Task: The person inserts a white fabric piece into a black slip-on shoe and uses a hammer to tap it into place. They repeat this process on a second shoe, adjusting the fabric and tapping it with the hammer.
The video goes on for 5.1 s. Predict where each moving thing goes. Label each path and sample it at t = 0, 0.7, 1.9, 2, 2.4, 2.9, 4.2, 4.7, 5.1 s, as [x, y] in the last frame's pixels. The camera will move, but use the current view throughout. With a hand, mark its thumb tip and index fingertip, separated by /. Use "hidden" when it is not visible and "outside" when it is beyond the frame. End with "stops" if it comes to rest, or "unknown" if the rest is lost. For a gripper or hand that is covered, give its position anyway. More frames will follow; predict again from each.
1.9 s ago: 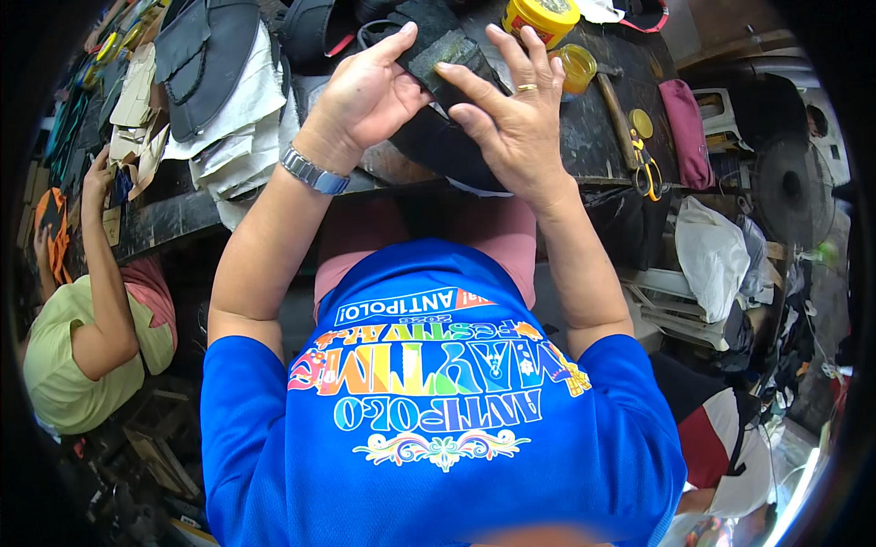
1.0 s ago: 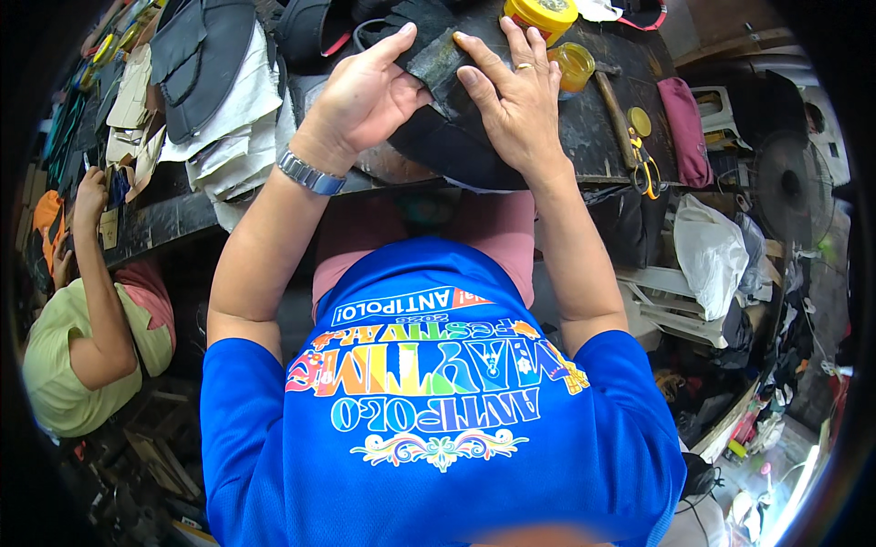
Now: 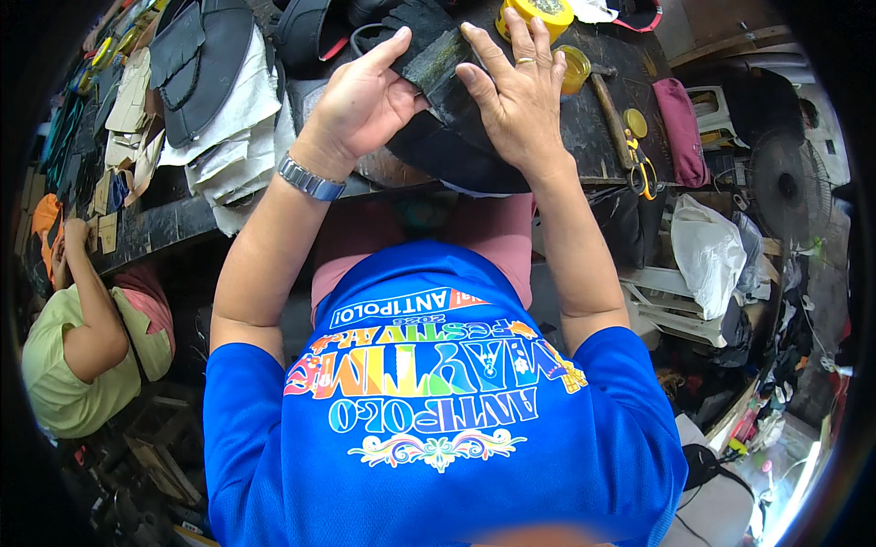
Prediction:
black loafer upper with glued tongue: [445, 103] [436, 106] [442, 109] [442, 108] [430, 95] [276, 48] outside stops
gold jar lid: [637, 123] [637, 123] [637, 123] [637, 123] [637, 123] [637, 123] hidden [613, 70] [589, 69]
left hand: [399, 27]/[446, 25] [392, 28]/[439, 24] [340, 99]/[314, 51] [363, 124]/[329, 88] [357, 118]/[369, 87] [213, 99]/[203, 54] [456, 140]/[467, 94] [556, 105]/[551, 48] [554, 81]/[550, 62]
right hand: [456, 72]/[470, 34] [412, 142]/[408, 81] [536, 156]/[553, 119] [533, 156]/[546, 116] [545, 152]/[572, 85] [412, 125]/[431, 48] [625, 91]/[650, 67] [605, 77]/[631, 48] [571, 85]/[598, 30]

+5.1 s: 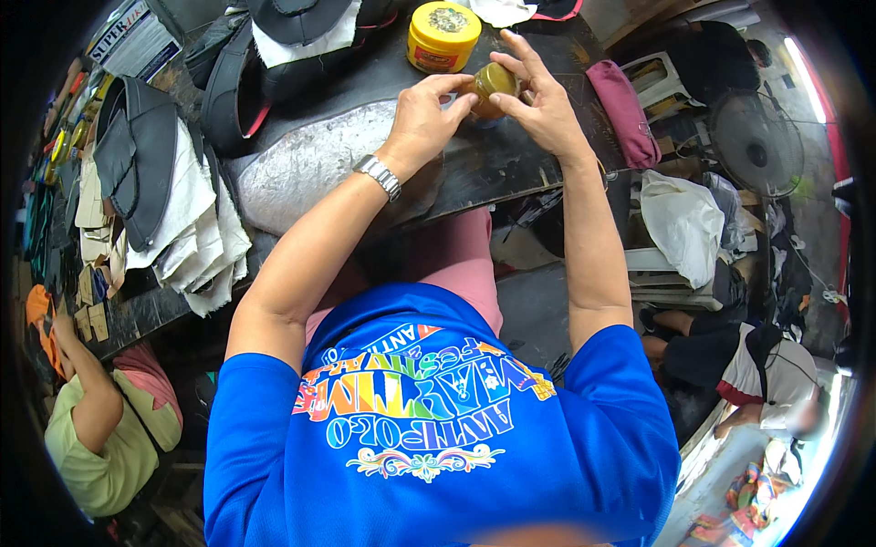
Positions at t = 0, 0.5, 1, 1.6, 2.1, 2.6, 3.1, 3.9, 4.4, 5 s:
red-trimmed black shoe upper with white fabric lining: [523, 10] [523, 10] [523, 10] [523, 10] [523, 10] [523, 10] [523, 10] [523, 10] outside [347, 195]
left hand: [475, 99]/[468, 80] [474, 85]/[467, 83] [452, 74]/[446, 71] [475, 106]/[491, 55] [501, 128]/[478, 77] [499, 124]/[477, 81] [501, 129]/[476, 83] [366, 238]/[339, 184] [371, 245]/[346, 199] [264, 215]/[229, 168]
right hand: [491, 100]/[508, 33] [470, 105]/[530, 44] [468, 109]/[530, 46] [462, 107]/[537, 47] [489, 88]/[521, 37] [480, 95]/[513, 36] [510, 107]/[512, 88] [564, 22]/[565, 36] [564, 9]/[578, 4] [402, 138]/[430, 71]

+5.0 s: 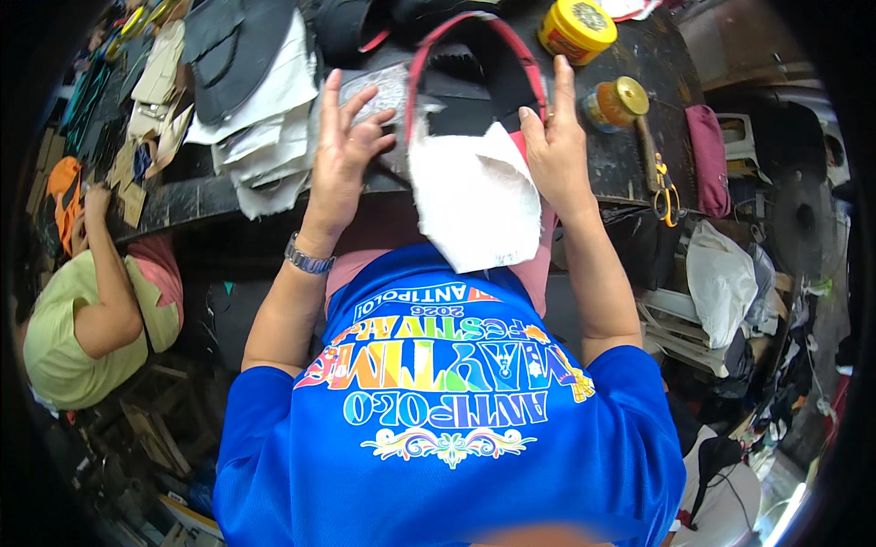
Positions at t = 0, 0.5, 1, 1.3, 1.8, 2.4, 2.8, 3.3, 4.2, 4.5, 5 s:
red-trimmed black shoe upper with white fabric lining: [475, 137] [472, 140] [473, 148] [475, 148] [476, 151] [469, 129] [470, 131] [479, 152] [479, 166] [486, 160] [492, 157]
left hand: [372, 128]/[334, 74] [417, 140]/[414, 84] [389, 143]/[388, 137] [403, 157]/[395, 147] [491, 123]/[505, 107] [474, 189]/[492, 147] [475, 187]/[496, 147] [507, 114]/[521, 103] [511, 150]/[501, 144] [529, 115]/[534, 102] [523, 139]/[524, 121]
right hand: [522, 107]/[568, 56] [506, 159]/[502, 94] [544, 138]/[580, 91] [534, 149]/[567, 98] [526, 164]/[538, 112] [532, 157]/[578, 106] [532, 152]/[576, 101] [532, 151]/[564, 99] [530, 148]/[561, 104] [538, 151]/[555, 111] [537, 163]/[559, 133]

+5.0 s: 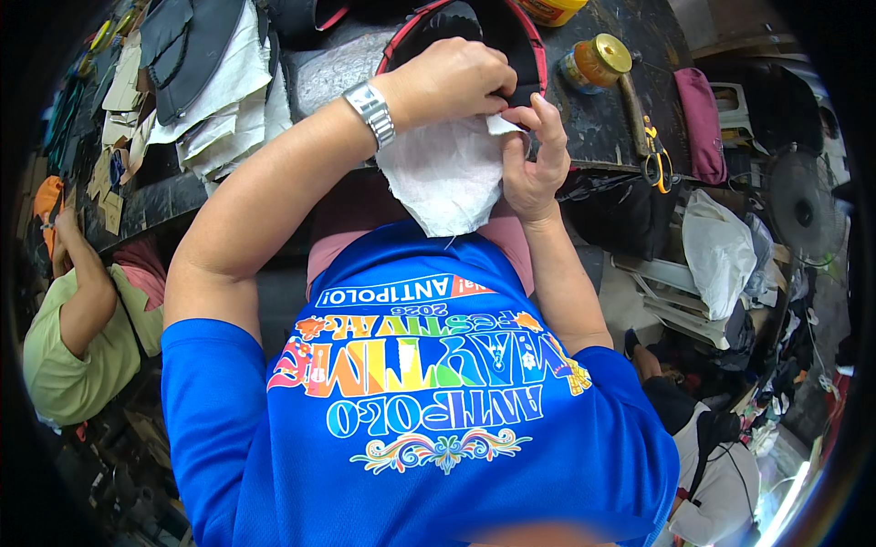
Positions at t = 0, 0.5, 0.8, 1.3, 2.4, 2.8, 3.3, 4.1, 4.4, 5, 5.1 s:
red-trimmed black shoe upper with white fabric lining: [456, 123] [454, 113] [453, 107] [457, 114] [469, 123] [469, 129] [470, 136] [427, 137] [432, 134] stops
wooden-handled hammer: [632, 109] [632, 109] [632, 109] [632, 109] [632, 109] [632, 109] [632, 109] [632, 109] [632, 109] [630, 96] [630, 91]
left hand: [496, 105]/[497, 86] [492, 84]/[486, 77] [494, 79]/[485, 75] [494, 84]/[483, 80] [507, 91]/[498, 86] [504, 101]/[498, 88] [505, 111]/[505, 92] [428, 145]/[450, 122] [433, 150]/[456, 116] [450, 147]/[463, 120] [451, 146]/[460, 122]
right hand: [513, 129]/[533, 94] [500, 126]/[534, 85] [497, 109]/[528, 53] [519, 104]/[567, 61] [531, 95]/[561, 59] [533, 96]/[567, 58] [538, 109]/[540, 60] [496, 175]/[488, 130] [489, 178]/[488, 129] [624, 99]/[639, 76] [623, 98]/[636, 75]

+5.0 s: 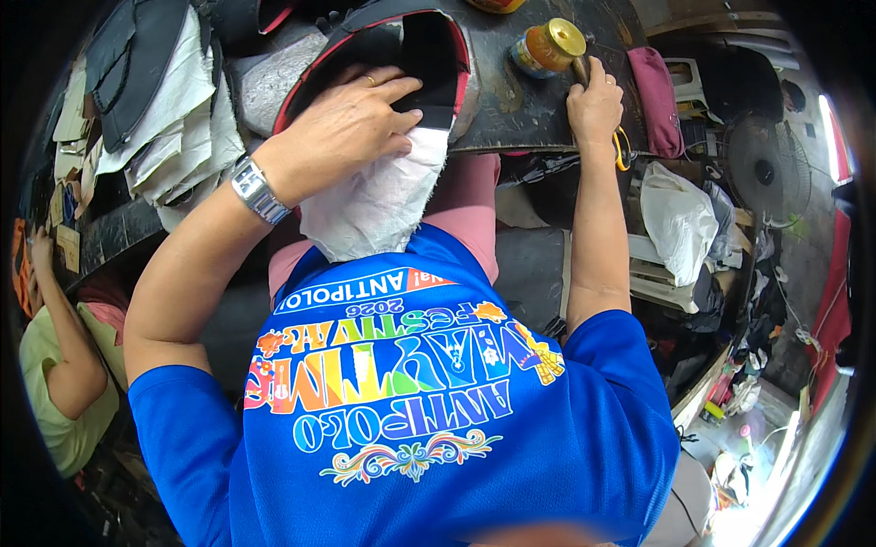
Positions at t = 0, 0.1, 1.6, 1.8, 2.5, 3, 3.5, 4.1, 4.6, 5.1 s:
red-trimmed black shoe upper with white fabric lining: [386, 130] [384, 128] [386, 131] [383, 123] [375, 112] [450, 70] [452, 69] [440, 69] [436, 70] [431, 73]
wooden-handled hammer: [583, 77] [582, 72] [503, 139] [550, 144] [568, 134] [582, 126] stops
left hand: [403, 143]/[414, 113] [403, 141]/[411, 116] [407, 151]/[403, 63] [400, 147]/[398, 63] [290, 70]/[283, 31] [392, 88]/[368, 13] [420, 108]/[451, 65] [407, 94]/[397, 95] [414, 96]/[390, 92] [406, 98]/[389, 99]
right hand: [577, 80]/[592, 57] [576, 79]/[589, 56] [498, 165]/[511, 119] [541, 163]/[567, 124] [520, 37]/outside [477, 80]/[479, 26] [462, 103]/[480, 58] [488, 93]/[485, 46] [483, 108]/[459, 57] [461, 115]/[465, 64]

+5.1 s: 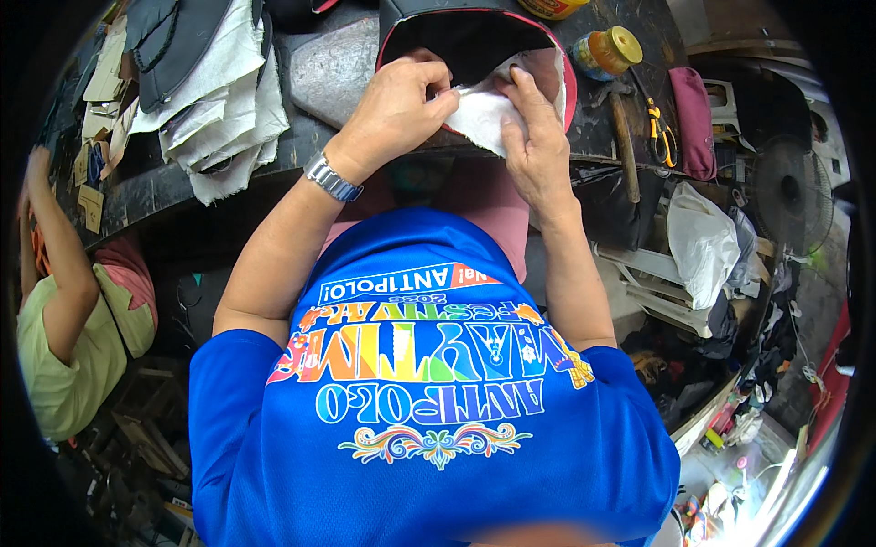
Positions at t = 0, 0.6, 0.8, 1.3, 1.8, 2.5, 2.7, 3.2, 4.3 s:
red-trimmed black shoe upper with white fabric lining: [482, 71] [480, 68] [476, 71] [471, 72] [472, 68] [472, 70] [469, 73] [468, 79] [464, 78]
left hand: [456, 93]/[438, 92] [471, 95]/[451, 79] [458, 82]/[445, 70] [445, 117]/[435, 82] [434, 93]/[438, 69] [452, 78]/[442, 70] [453, 73]/[448, 62] [453, 77]/[447, 65] [419, 106]/[421, 91]
right hand: [508, 116]/[516, 66] [470, 125]/[503, 45] [450, 131]/[496, 44] [491, 92]/[509, 46] [492, 94]/[510, 49] [491, 95]/[503, 54] [467, 112]/[484, 62] [453, 155]/[418, 123] [469, 81]/[475, 43]

